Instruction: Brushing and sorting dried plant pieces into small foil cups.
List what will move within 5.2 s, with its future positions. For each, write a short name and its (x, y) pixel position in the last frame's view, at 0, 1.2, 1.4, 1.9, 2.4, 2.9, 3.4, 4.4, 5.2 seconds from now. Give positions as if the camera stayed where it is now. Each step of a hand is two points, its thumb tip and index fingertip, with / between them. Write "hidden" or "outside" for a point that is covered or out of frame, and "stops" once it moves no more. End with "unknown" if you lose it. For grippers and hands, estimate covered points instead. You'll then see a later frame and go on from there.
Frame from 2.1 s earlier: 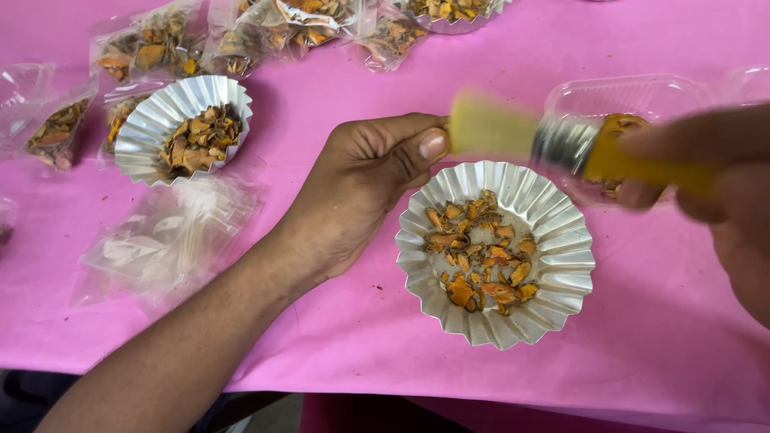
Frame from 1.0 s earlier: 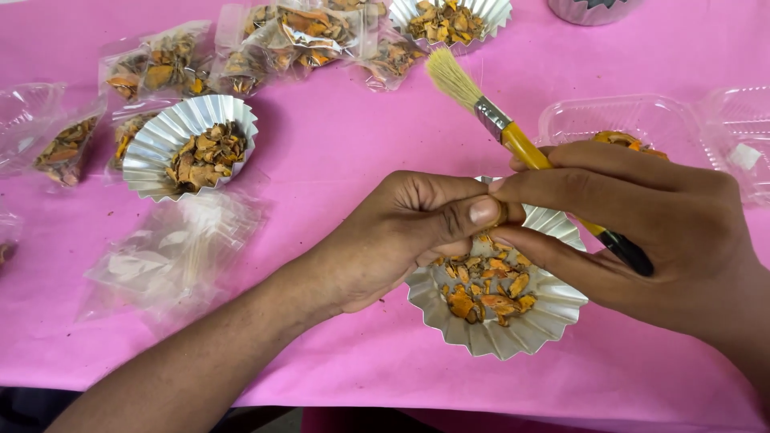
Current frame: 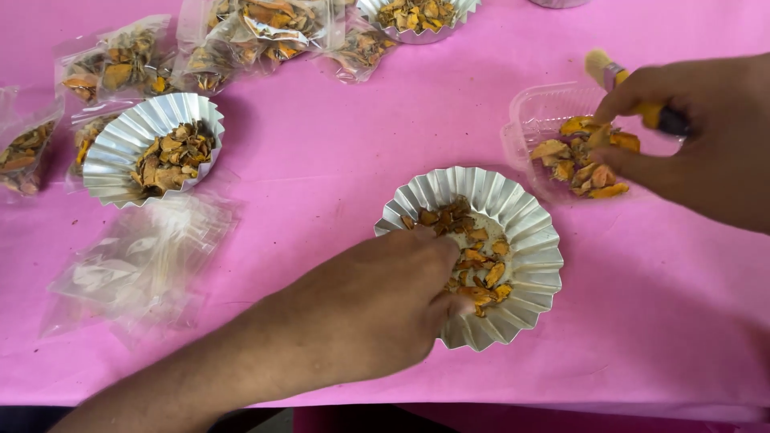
yellow-handled paintbrush: (634, 91) (511, 144) (492, 157) (559, 152) (601, 145) (583, 152) (577, 195) (484, 154) (505, 167)
broad dried orange-brown plant piece: hidden (472, 197) (465, 209) (452, 194) (424, 161) (414, 155) (412, 156) (449, 200) (460, 200)
left hand: (466, 298)/(430, 305) (438, 188)/(466, 214) (443, 202)/(486, 210) (433, 205)/(472, 201) (411, 169)/(446, 167) (403, 164)/(432, 156) (404, 166)/(437, 153) (425, 184)/(443, 203) (444, 198)/(473, 214)
right hand: (591, 141)/(601, 117) (483, 211)/(480, 173) (479, 218)/(467, 178) (575, 185)/(538, 130) (668, 173)/(611, 135) (642, 178)/(595, 137) (636, 188)/(584, 164) (456, 214)/(461, 180) (482, 194)/(477, 190)

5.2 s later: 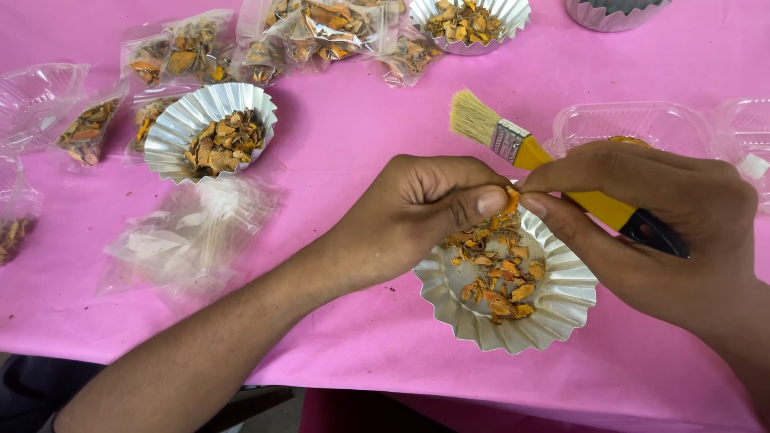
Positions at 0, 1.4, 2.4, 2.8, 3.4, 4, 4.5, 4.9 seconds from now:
yellow-handled paintbrush: (557, 172) hidden (600, 220) (601, 201) (593, 132) (673, 97) (576, 141) (569, 145)
broad dried orange-brown plant piece: (510, 200) (456, 126) (458, 141) (484, 159) (524, 188) hidden hidden hidden
left hand: (499, 195)/(520, 214) (441, 133)/(475, 126) (446, 141)/(479, 136) (451, 146)/(489, 143) (504, 203)/(528, 222) (418, 248)/(451, 253) (501, 198)/(507, 207) (500, 187)/(512, 210)

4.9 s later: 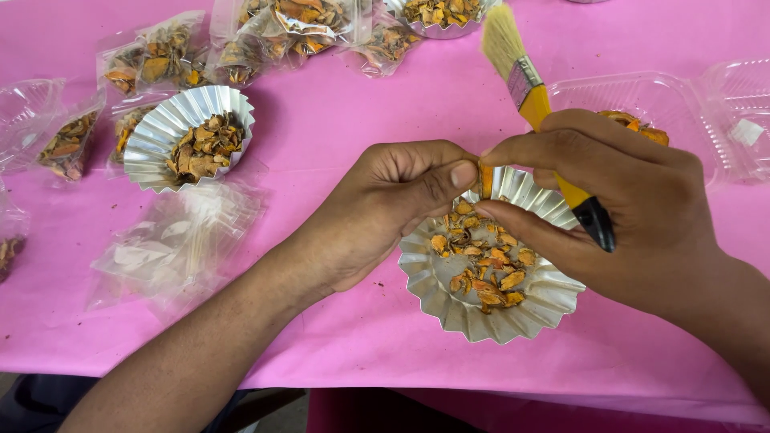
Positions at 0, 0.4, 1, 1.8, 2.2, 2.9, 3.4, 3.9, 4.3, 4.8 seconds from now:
yellow-handled paintbrush: (544, 124) (545, 130) (561, 195) (579, 165) (601, 89) (512, 136) (508, 145) (629, 127) (561, 199) (646, 63)
flat dried orange plant slice: (486, 179) (479, 180) (438, 132) (452, 150) (461, 156) (481, 199) (483, 194) (433, 132) (440, 136) (450, 142)
left hand: (472, 174)/(489, 197) (464, 174)/(487, 189) (431, 133)/(455, 132) (437, 144)/(469, 136) (458, 151)/(458, 182) (465, 184)/(487, 196) (462, 183)/(510, 182) (419, 127)/(440, 153) (427, 127)/(443, 161) (437, 135)/(454, 172)
right hand: (482, 196)/(494, 160) (504, 206)/(499, 156) (664, 177)/(567, 180) (689, 216)/(585, 168) (608, 173)/(594, 158) (469, 216)/(493, 172) (468, 216)/(485, 162) (660, 130)/(621, 103) (632, 156)/(611, 166) (649, 140)/(607, 173)

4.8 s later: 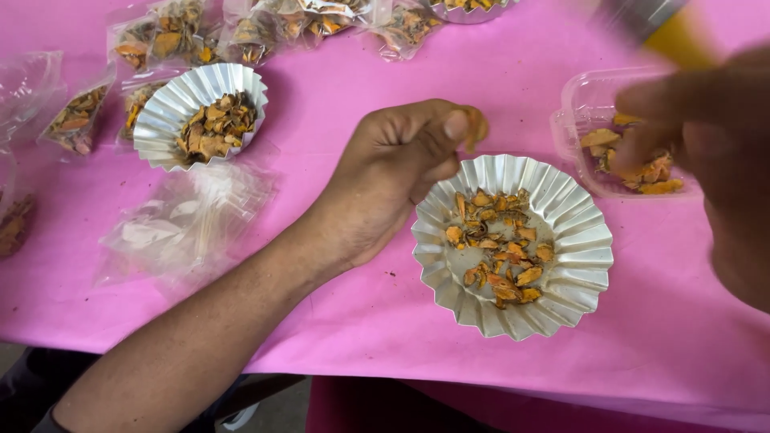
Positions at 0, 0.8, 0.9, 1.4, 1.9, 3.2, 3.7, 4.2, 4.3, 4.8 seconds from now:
yellow-handled paintbrush: (686, 51) (720, 35) (731, 22) (600, 87) (613, 198) (541, 126) (545, 139) (659, 185) (621, 163) (606, 187)
small dried yellow-brown plant piece: hidden hidden hidden (530, 177) (469, 119) (486, 159) (504, 174) (474, 129) (471, 119) (466, 119)
left hand: (461, 119)/(476, 160) (509, 256)/(516, 260) (492, 280)/(522, 275) (522, 188)/(518, 199) (467, 129)/(466, 145) (467, 161)/(489, 155) (482, 168)/(520, 184) (459, 137)/(499, 126) (459, 134)/(498, 117) (452, 133)/(483, 108)
right hand: (682, 134)/(634, 168) (655, 92)/(659, 94) (659, 78)/(655, 82) (545, 196)/(551, 155) (651, 241)/(609, 204) (502, 188)/(512, 139) (512, 185)/(515, 165) (714, 201)/(673, 171) (677, 192)/(650, 144) (661, 212)/(628, 167)

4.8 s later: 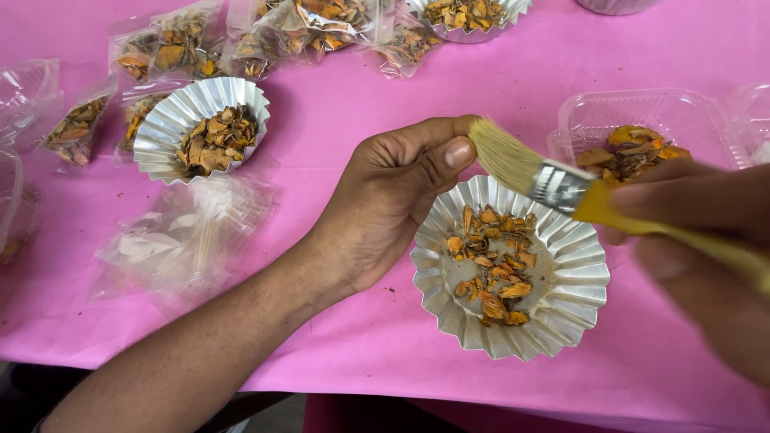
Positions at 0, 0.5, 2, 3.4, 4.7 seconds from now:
yellow-handled paintbrush: (611, 207) (597, 223) (689, 110) (559, 147) (615, 219)
small dried yellow-brown plant piece: (476, 138) (470, 138) (622, 140) hidden hidden
small dried orange plant chip: hidden hidden hidden (503, 188) (462, 152)
left hand: (463, 152)/(493, 128) (461, 156)/(486, 130) (439, 241)/(484, 225) (497, 181)/(513, 192) (451, 154)/(458, 159)
right hand: (666, 232)/(632, 187) (653, 241)/(623, 199) (634, 136)/(627, 136) (508, 205)/(521, 177) (651, 236)/(614, 181)

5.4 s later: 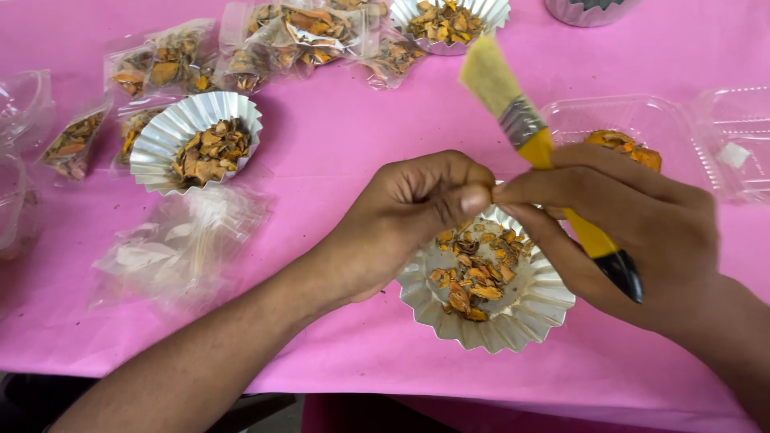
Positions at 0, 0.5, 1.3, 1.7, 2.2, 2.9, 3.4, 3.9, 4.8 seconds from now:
yellow-handled paintbrush: (547, 165) (599, 162) (589, 220) (647, 112) (645, 117) (591, 145) (529, 164) (537, 166) (521, 165)
small dried orange plant chip: (497, 192) (476, 188) (455, 157) (471, 168) (590, 144) hidden hidden hidden hidden
left hand: (481, 197)/(496, 201) (461, 187)/(463, 191) (444, 156)/(449, 163) (459, 171)/(469, 172) (498, 252)/(492, 251) (486, 209)/(488, 232) (473, 181)/(489, 196) (470, 191)/(497, 202) (477, 188)/(503, 192)
right hand: (511, 202)/(511, 194) (598, 234)/(585, 209) (637, 221)/(579, 191) (643, 148)/(607, 172) (589, 156)/(591, 158) (549, 189)/(543, 169) (481, 213)/(495, 179) (489, 218)/(501, 174) (478, 208)/(487, 172)

